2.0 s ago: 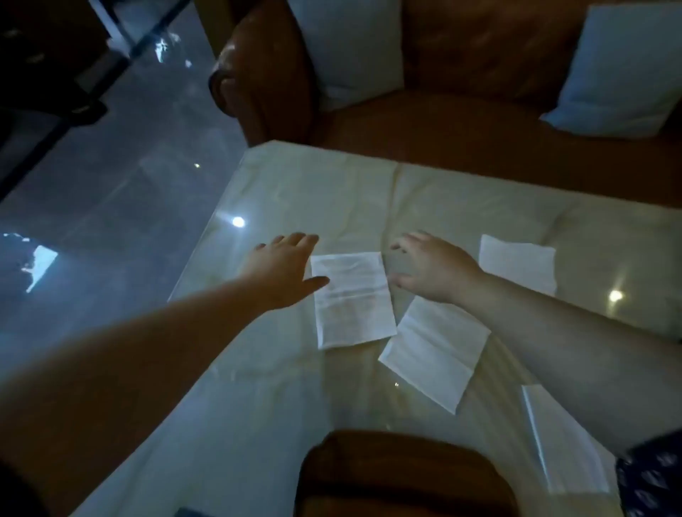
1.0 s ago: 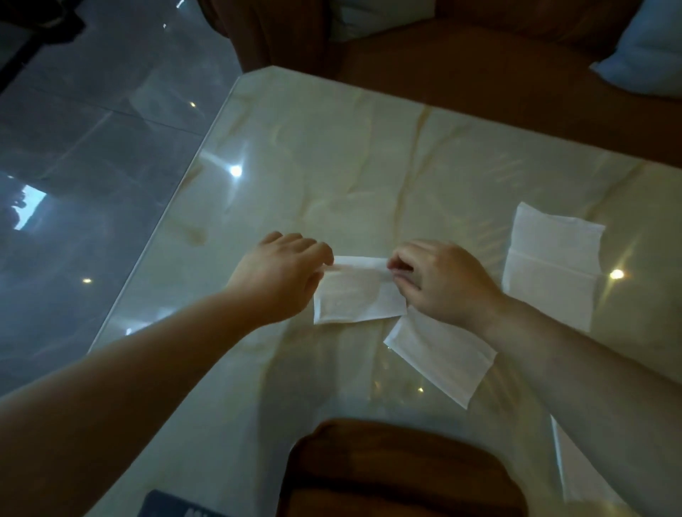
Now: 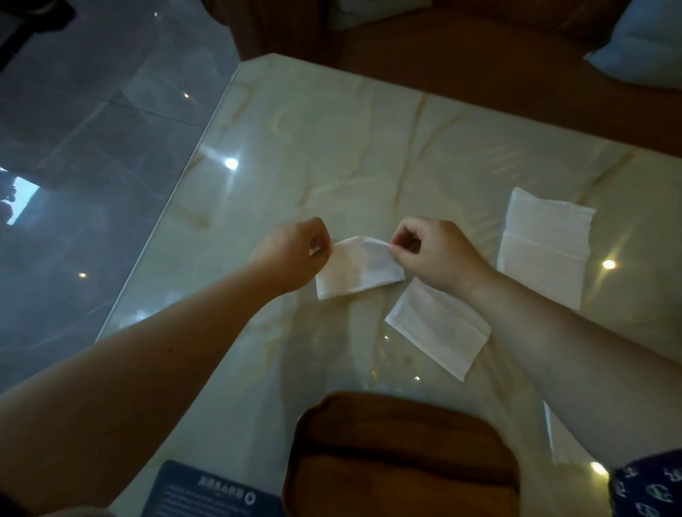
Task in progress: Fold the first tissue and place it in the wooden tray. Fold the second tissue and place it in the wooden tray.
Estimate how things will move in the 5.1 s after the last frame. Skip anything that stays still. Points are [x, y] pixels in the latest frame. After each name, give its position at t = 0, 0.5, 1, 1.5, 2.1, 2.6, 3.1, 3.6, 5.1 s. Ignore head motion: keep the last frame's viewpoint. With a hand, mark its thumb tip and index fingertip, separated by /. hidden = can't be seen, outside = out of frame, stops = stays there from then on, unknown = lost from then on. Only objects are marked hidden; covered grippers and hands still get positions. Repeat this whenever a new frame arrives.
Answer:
white tissue: [359, 268] [376, 383] [395, 481] [404, 479] [404, 479] [404, 479] [404, 479] [404, 479] hidden
white tissue: [438, 324] [438, 324] [438, 324] [438, 324] [448, 307] [445, 316] [446, 332] [434, 328] [406, 476]
left hand: [326, 244]/[325, 245] [330, 346]/[328, 348] [352, 441]/[356, 442] [384, 369]/[381, 352] [447, 252]/[455, 232] [438, 263]/[437, 262] [409, 323]/[410, 316] [414, 291]/[419, 272] [361, 437]/[362, 436]
right hand: [393, 248]/[397, 251] [424, 361]/[429, 360] [441, 461]/[444, 462] [473, 395]/[481, 394] [506, 291]/[514, 286] [500, 309]/[504, 308] [461, 374]/[469, 376] [473, 331]/[480, 329] [445, 463]/[448, 461]

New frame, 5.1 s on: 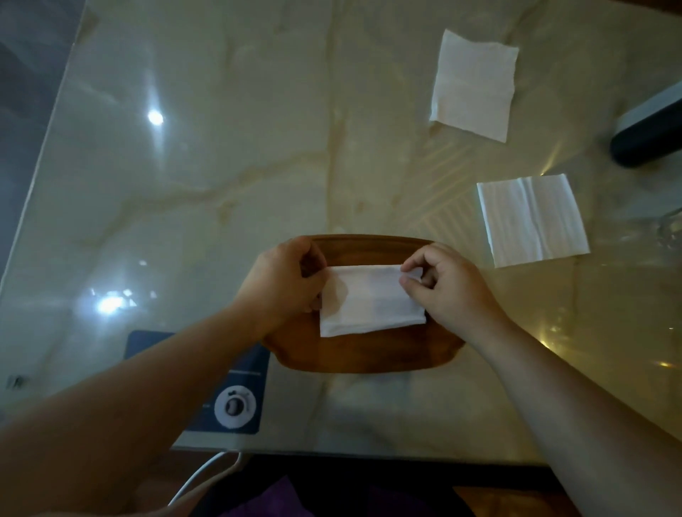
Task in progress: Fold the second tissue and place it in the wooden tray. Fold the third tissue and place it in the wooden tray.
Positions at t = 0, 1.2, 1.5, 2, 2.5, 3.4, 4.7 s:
white tissue: [532, 220] [527, 221] [525, 224] [536, 235] [528, 251] [492, 243] [369, 299]
left hand: [324, 270]/[324, 266] [509, 185]/[496, 170] [502, 198]/[480, 196] [505, 227]/[487, 232] [511, 210]/[497, 208] [472, 208]/[474, 205] [382, 225]/[378, 210]
right hand: [403, 278]/[405, 272] [579, 231]/[590, 226] [578, 222]/[585, 223] [581, 198]/[584, 200] [560, 277]/[563, 276] [537, 226]/[546, 223] [440, 242]/[443, 225]

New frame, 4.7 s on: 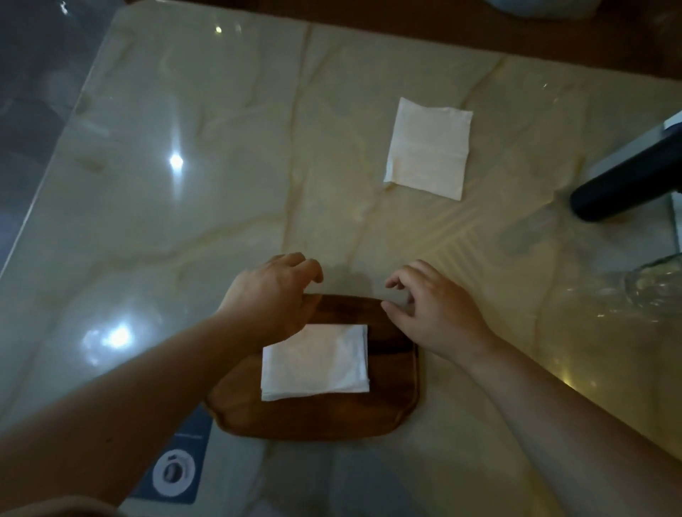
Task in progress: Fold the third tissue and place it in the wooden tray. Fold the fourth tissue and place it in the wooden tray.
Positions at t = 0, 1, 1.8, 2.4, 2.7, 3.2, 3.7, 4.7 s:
white tissue: [429, 149] [432, 154] [417, 228] [418, 234] [421, 243] [411, 250] [412, 244] [315, 363]
left hand: [323, 288]/[322, 272] [402, 178]/[401, 178] [403, 191]/[404, 176] [398, 189]/[395, 190] [391, 254]/[388, 243] [392, 222]/[390, 204] [385, 219]/[383, 220] [276, 334]/[276, 334]
right hand: [383, 303]/[387, 287] [459, 200]/[459, 200] [460, 200]/[463, 191] [465, 204]/[466, 203] [452, 267]/[455, 262] [450, 228]/[452, 217] [449, 225]/[452, 226] [354, 328]/[359, 326]

